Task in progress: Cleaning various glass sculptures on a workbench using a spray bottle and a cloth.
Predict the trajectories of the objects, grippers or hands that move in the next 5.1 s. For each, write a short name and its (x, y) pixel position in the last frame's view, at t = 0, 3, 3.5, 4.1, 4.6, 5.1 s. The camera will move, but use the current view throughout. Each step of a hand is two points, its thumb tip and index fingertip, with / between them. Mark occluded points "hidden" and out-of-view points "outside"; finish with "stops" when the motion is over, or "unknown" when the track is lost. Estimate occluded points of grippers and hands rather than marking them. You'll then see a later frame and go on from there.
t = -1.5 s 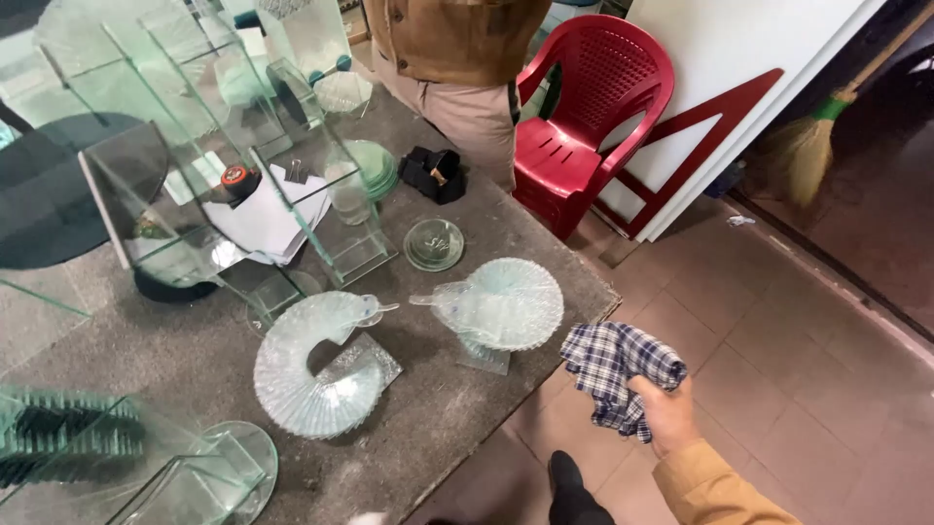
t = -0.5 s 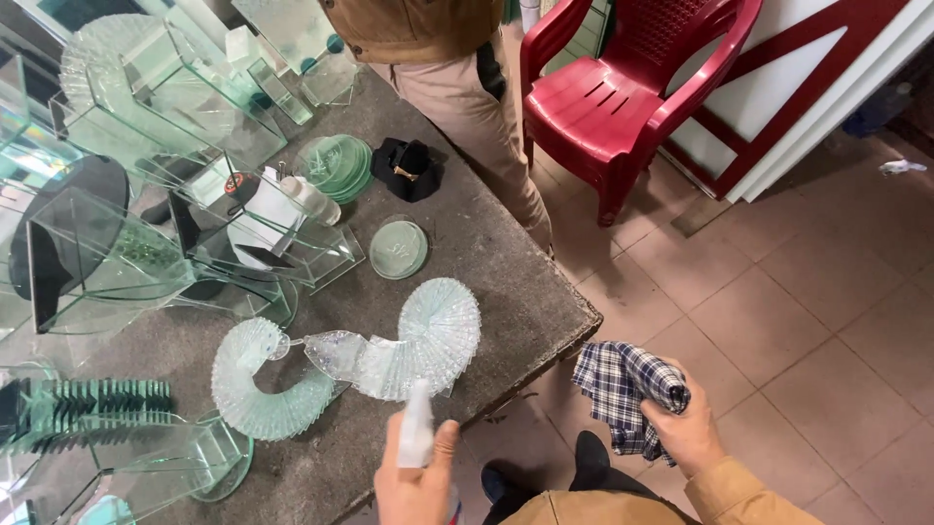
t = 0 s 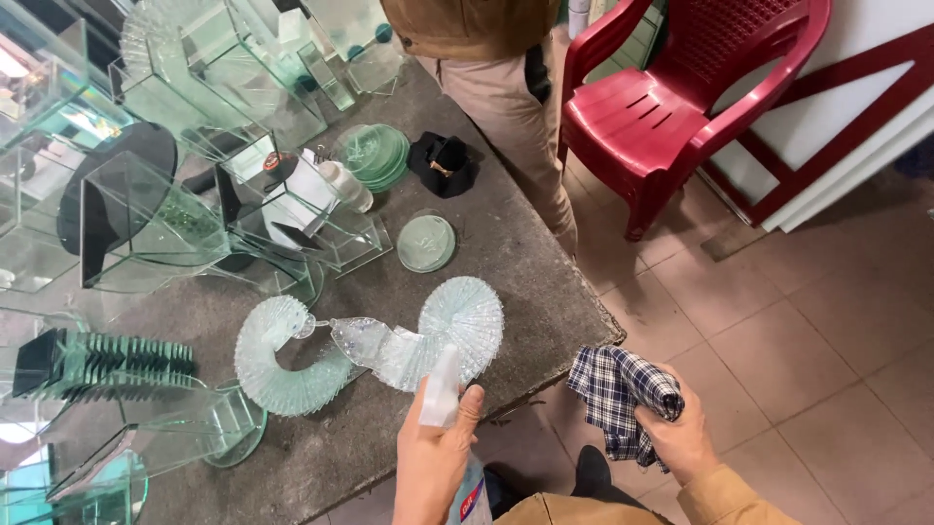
plaid cloth: (620, 395) (587, 361) (420, 378) (460, 360) (499, 340) (458, 377)
glass cleaner spray bottle: (460, 474) outside stops
left hand: (476, 386)/(467, 394) (238, 514)/outside (382, 339)/(402, 332) (389, 337)/(408, 325) (403, 338)/(419, 323) (401, 330)/(415, 317)
right hand: (641, 408)/(634, 372) (586, 375)/(616, 331) (407, 427)/(410, 366) (497, 379)/(456, 337) (505, 359)/(486, 323) (480, 390)/(449, 351)

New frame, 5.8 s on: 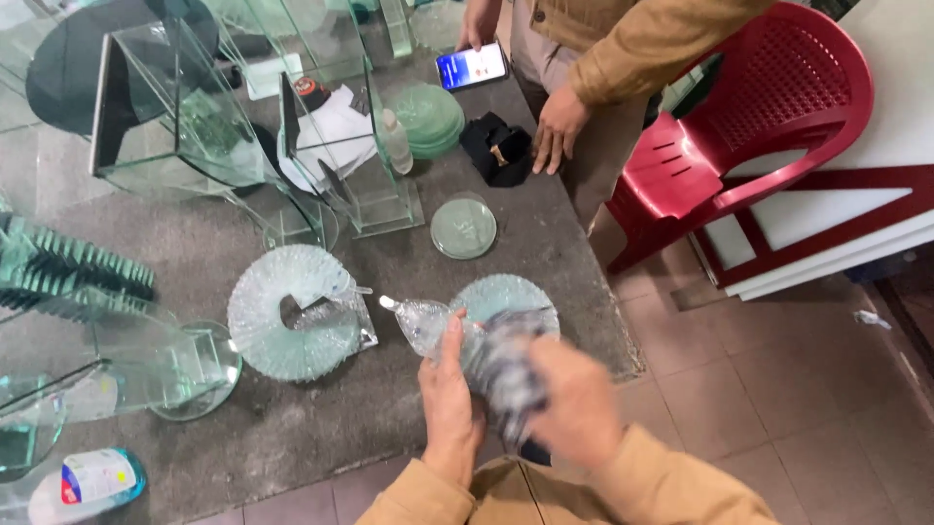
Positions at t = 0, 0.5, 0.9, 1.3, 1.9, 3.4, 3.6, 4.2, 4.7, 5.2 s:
plaid cloth: (511, 376) (503, 406) (532, 392) (538, 379) (544, 372) (502, 410) (518, 399) (528, 329) (523, 306) (515, 299)
left hand: (451, 319)/(466, 308) (450, 318)/(439, 337) (450, 321)/(462, 306) (452, 321)/(422, 348) (452, 318)/(455, 314) (444, 317)/(453, 306) (446, 314)/(451, 306) (448, 316)/(430, 325) (465, 309)/(466, 314) (450, 310)/(452, 309)
right hand: (529, 387)/(514, 340) (509, 451)/(497, 386) (529, 412)/(528, 353) (559, 391)/(531, 362) (572, 394)/(529, 349) (487, 448)/(485, 384) (507, 434)/(499, 375) (546, 353)/(532, 324) (523, 321)/(516, 287) (532, 313)/(525, 303)

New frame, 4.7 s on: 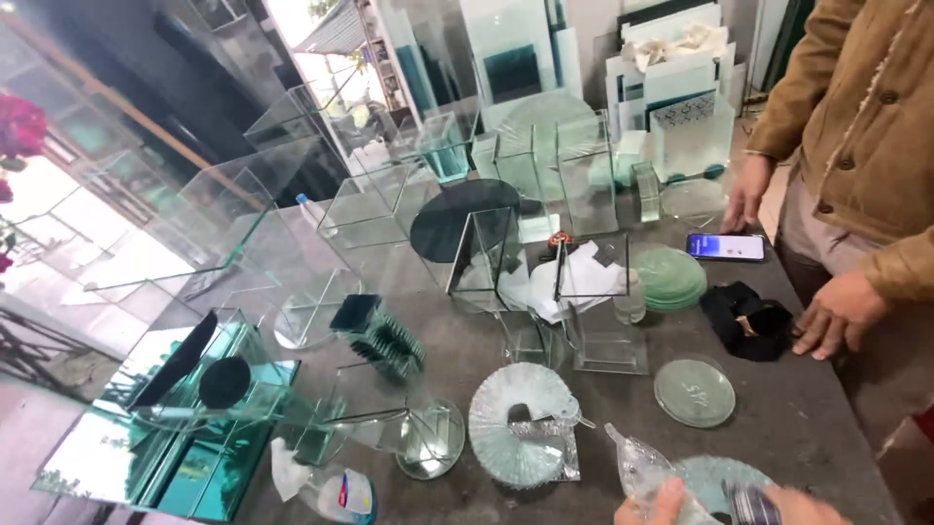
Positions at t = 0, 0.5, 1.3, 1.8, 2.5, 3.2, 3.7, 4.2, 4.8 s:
plaid cloth: (752, 505) (742, 490) outside outside outside outside outside outside outside
coiled glass snake sculpture: (693, 489) (692, 505) (691, 507) (687, 508) (703, 509) (681, 501) stops
left hand: (674, 477)/(674, 485) (662, 472)/(662, 472) (659, 471)/(632, 477) (650, 472)/(632, 480) (670, 473)/(664, 470) outside/(657, 503) (667, 499)/(643, 487) (671, 493)/(656, 482) (671, 492)/(661, 489)
right hand: (751, 524)/(743, 476) (765, 516)/(756, 500) outside outside outside outside outside outside outside

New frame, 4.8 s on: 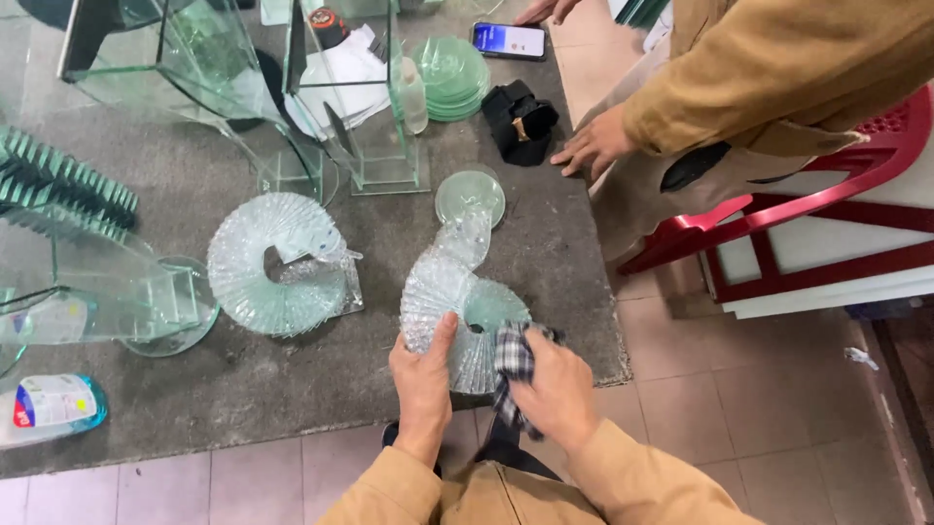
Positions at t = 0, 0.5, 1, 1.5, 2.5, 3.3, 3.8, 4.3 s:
plaid cloth: (514, 372) (501, 377) (511, 340) (521, 337) (502, 350) (491, 367) (525, 362) (526, 360)
left hand: (453, 315)/(445, 312) (450, 314)/(444, 311) (457, 315)/(445, 319) (453, 316)/(409, 334) (461, 312)/(450, 318) (462, 311)/(452, 319) (466, 309)/(452, 315) (471, 307)/(451, 317)
right hand: (518, 370)/(525, 350) (505, 375)/(509, 338) (515, 357)/(520, 325) (534, 346)/(534, 322) (497, 362)/(518, 332) (483, 390)/(504, 365) (519, 365)/(536, 341) (521, 361)/(534, 333)

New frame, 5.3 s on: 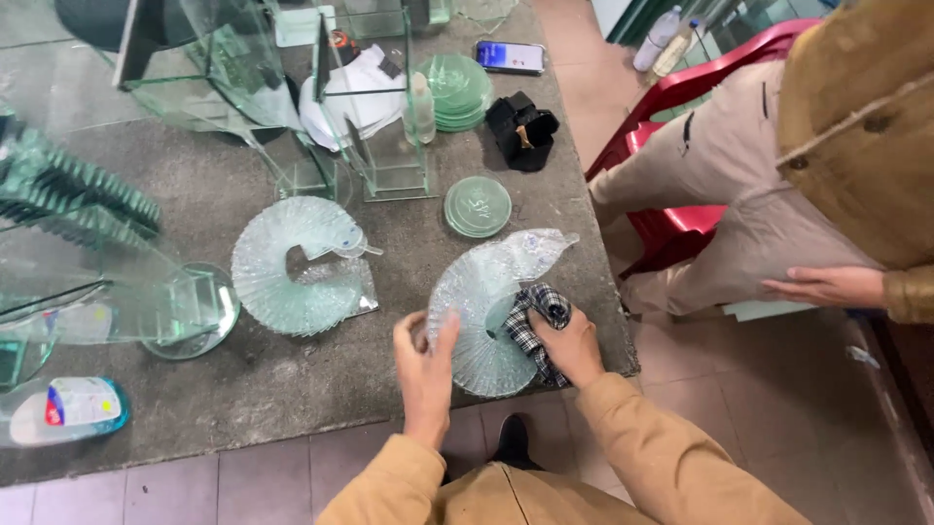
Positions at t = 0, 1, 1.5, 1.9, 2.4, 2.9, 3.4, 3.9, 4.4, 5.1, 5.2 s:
plaid cloth: (539, 325) (516, 331) (496, 325) (522, 344) (517, 330) (567, 360) (510, 339) (518, 374) (516, 371) (507, 368) (503, 370)
left hand: (460, 319)/(431, 315) (477, 335)/(442, 326) (473, 335)/(441, 329) (475, 335)/(443, 331) (475, 335)/(442, 331) (467, 329)/(411, 299) (472, 343)/(423, 320) (481, 339)/(429, 318) (481, 337)/(432, 312) (464, 345)/(426, 328) (463, 340)/(425, 320)
right hand: (530, 312)/(541, 315) (523, 339)/(530, 307) (492, 314)/(500, 303) (523, 350)/(527, 326) (517, 312)/(530, 294) (570, 337)/(584, 314) (530, 354)/(533, 342) (512, 388)/(512, 355) (526, 396)/(519, 351) (515, 393)/(515, 338) (515, 385)/(514, 351)

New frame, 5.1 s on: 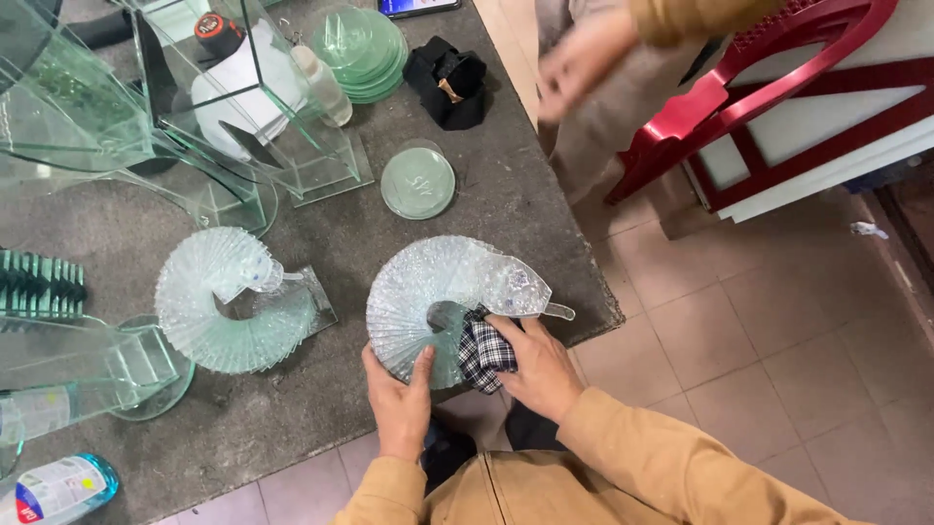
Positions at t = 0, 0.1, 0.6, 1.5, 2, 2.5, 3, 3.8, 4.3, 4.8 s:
plaid cloth: (486, 349) (485, 348) (478, 346) (470, 348) (482, 344) (503, 341) (493, 318) (543, 301) (503, 327) (480, 329)
coiled glass snake sculpture: (445, 302) (444, 300) (446, 292) (460, 289) (453, 291) (465, 291) stops
left hand: (426, 345)/(387, 332) (424, 340)/(384, 323) (419, 334)/(385, 321) (428, 334)/(389, 335) (431, 331)/(398, 323) (433, 332)/(406, 327) (435, 332)/(396, 326) (430, 327)/(399, 326) (420, 319)/(403, 320) (422, 315)/(406, 325)
right hand: (499, 373)/(488, 316) (500, 361)/(494, 325) (492, 370)/(477, 327) (497, 390)/(454, 338) (511, 382)/(465, 337) (509, 369)/(475, 329) (515, 328)/(481, 291) (563, 259)/(548, 258) (515, 348)/(482, 320) (492, 338)/(460, 307)

